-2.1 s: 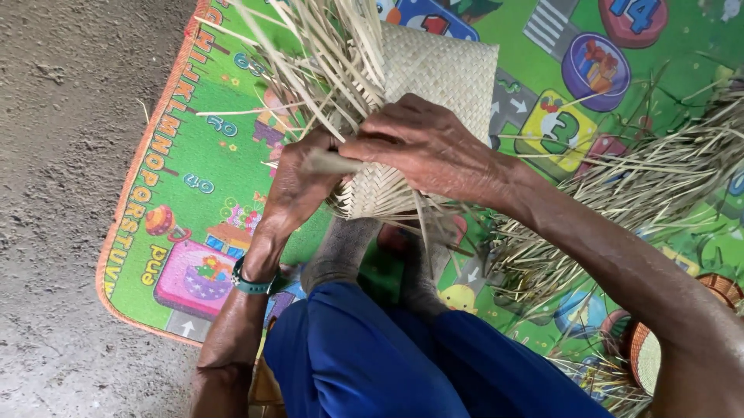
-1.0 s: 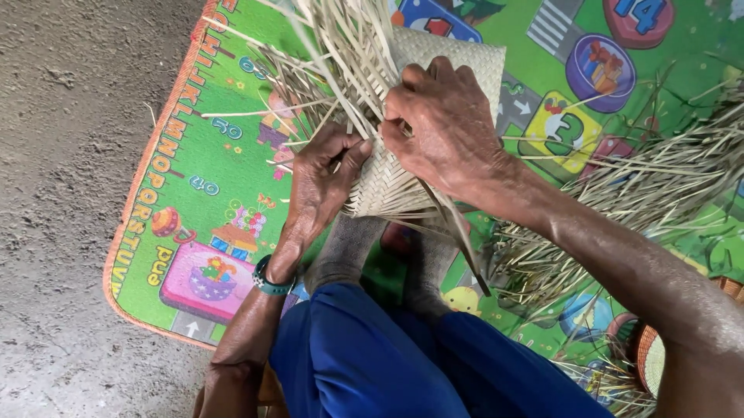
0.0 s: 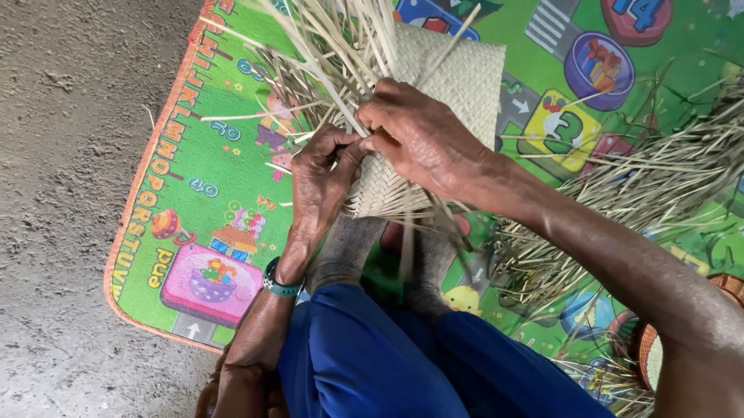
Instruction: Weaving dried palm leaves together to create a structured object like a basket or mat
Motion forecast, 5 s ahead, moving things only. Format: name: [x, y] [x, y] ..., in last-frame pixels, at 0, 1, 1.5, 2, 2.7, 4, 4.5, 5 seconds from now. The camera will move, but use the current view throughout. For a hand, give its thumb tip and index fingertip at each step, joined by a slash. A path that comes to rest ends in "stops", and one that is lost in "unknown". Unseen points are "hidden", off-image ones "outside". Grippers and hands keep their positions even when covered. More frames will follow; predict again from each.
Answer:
left hand: [370, 146]/[363, 146] [367, 143]/[371, 140] [363, 149]/[368, 150] [372, 148]/[375, 136] [368, 147]/[373, 150] [359, 131]/[362, 144] [369, 130]/[369, 161] [367, 135]/[376, 145]
right hand: [375, 140]/[375, 136] [386, 150]/[380, 146] [390, 151]/[372, 140] [367, 125]/[368, 123] [387, 124]/[376, 124] [395, 159]/[386, 160] [381, 138]/[401, 136] [387, 127]/[389, 125]

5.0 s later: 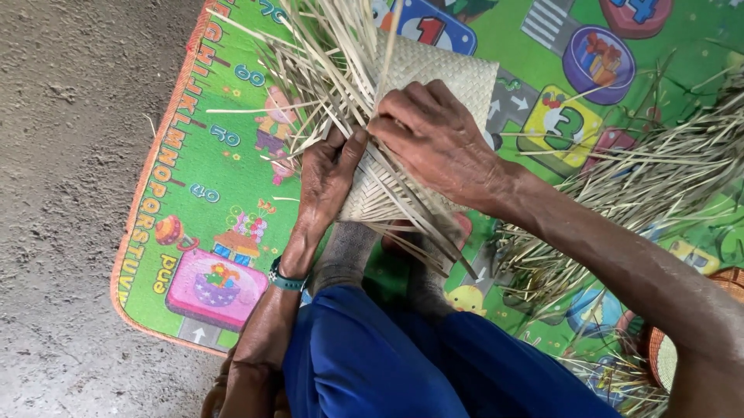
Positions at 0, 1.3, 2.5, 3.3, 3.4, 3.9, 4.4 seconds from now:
partly woven palm leaf basket: [403, 118] [402, 119] [405, 116] [401, 116] [399, 123] [402, 122] [408, 92]
left hand: [364, 136]/[373, 147] [362, 144]/[365, 135] [372, 134]/[363, 127] [360, 130]/[365, 137] [372, 126]/[370, 137] [367, 127]/[374, 138] [347, 56]/[356, 45]
right hand: [383, 128]/[384, 126] [389, 132]/[374, 134] [372, 117]/[379, 117] [388, 148]/[377, 149] [394, 160]/[388, 160] [389, 160]/[383, 156] [381, 312]/[360, 314]

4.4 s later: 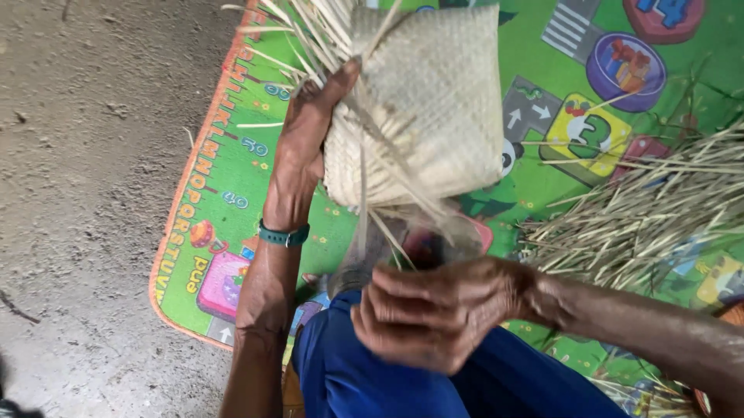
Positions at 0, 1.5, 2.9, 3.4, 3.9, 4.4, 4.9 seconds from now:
partly woven palm leaf basket: [405, 102] [466, 100] [452, 89] [454, 102] [442, 96] [435, 93] [445, 94]
left hand: [353, 73]/[363, 65] [423, 115]/[423, 112] [392, 118]/[387, 133] [416, 106]/[408, 111] [402, 108]/[404, 96] [376, 146]/[381, 140] [370, 149]/[385, 144]
right hand: [378, 303]/[358, 303] [409, 131]/[415, 121] [325, 209]/[327, 208] [337, 206]/[350, 209] [313, 233]/[313, 235] [394, 131]/[381, 122] [404, 125]/[393, 124]

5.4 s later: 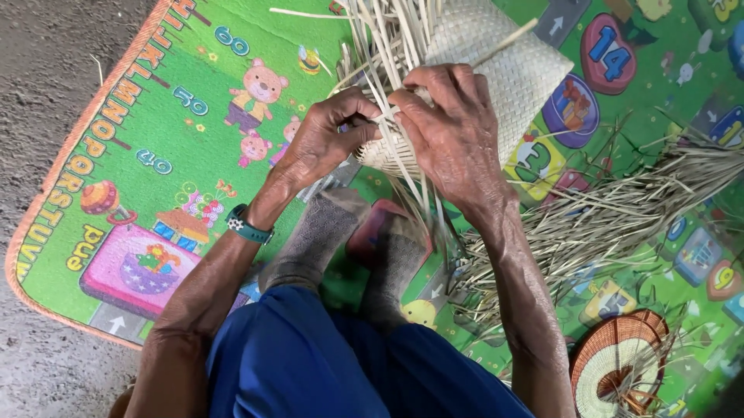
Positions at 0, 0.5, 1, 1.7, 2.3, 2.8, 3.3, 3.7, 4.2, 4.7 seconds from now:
left hand: [379, 136]/[380, 124] [383, 136]/[384, 126] [377, 143]/[376, 134] [383, 143]/[383, 136] [387, 135]/[392, 124] [388, 132]/[389, 133] [389, 135]/[390, 134] [381, 132]/[400, 119] [390, 130]/[395, 118] [385, 123]/[389, 129]
right hand: [397, 113]/[393, 100] [393, 126]/[378, 118] [401, 137]/[364, 121] [383, 117]/[367, 100] [401, 95]/[419, 102] [411, 95]/[423, 103] [403, 119]/[401, 104] [407, 112]/[405, 114] [400, 119]/[410, 127] [406, 130]/[388, 137]

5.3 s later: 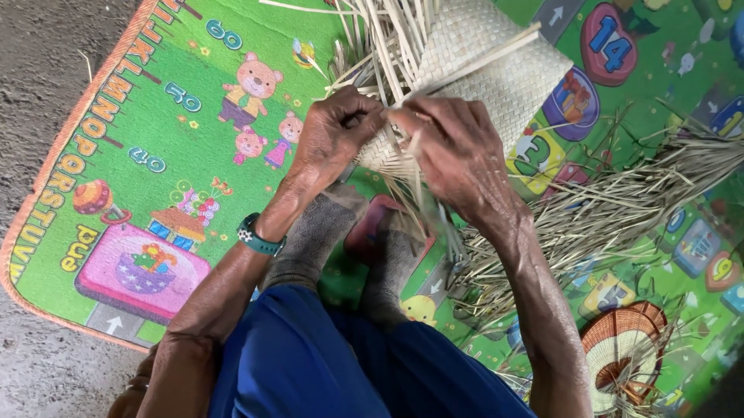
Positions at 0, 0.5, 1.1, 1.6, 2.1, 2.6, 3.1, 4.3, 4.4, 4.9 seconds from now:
partly woven palm leaf basket: [456, 86] [451, 91] [454, 90] [451, 89] [451, 89] [452, 89] [452, 89] [445, 93] stops
left hand: [380, 117]/[385, 118] [382, 126]/[383, 121] [384, 126]/[389, 121] [390, 127]/[381, 132] [389, 132]/[387, 131] [388, 131]/[382, 116] [391, 129]/[387, 123] [380, 116]/[383, 127] [381, 115]/[384, 122] [386, 124]/[389, 121]
right hand: [407, 125]/[401, 120] [410, 124]/[400, 107] [406, 123]/[395, 118] [402, 113]/[403, 112] [398, 81]/[392, 88] [398, 98]/[396, 78] [413, 93]/[403, 96] [408, 141]/[389, 133] [418, 130]/[403, 116] [407, 128]/[396, 115]

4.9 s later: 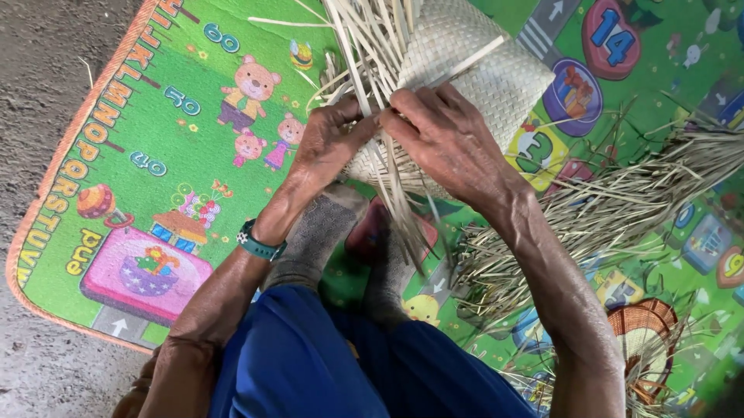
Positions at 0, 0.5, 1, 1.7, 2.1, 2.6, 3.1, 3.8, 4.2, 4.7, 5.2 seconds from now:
left hand: [382, 124]/[385, 121] [379, 127]/[380, 132] [377, 129]/[382, 125] [376, 125]/[381, 121] [375, 123]/[382, 120] [387, 128]/[367, 138] [380, 139]/[381, 129] [376, 122]/[384, 113] [374, 116]/[380, 121] [386, 131]/[379, 118] [382, 126]/[380, 124]
right hand: [402, 127]/[391, 115] [397, 115]/[405, 122] [409, 118]/[417, 121] [410, 138]/[409, 134] [403, 126]/[405, 121] [388, 103]/[399, 105] [374, 94]/[378, 100] [403, 122]/[398, 106] [397, 118]/[388, 118] [392, 90]/[392, 90] [387, 105]/[391, 106]

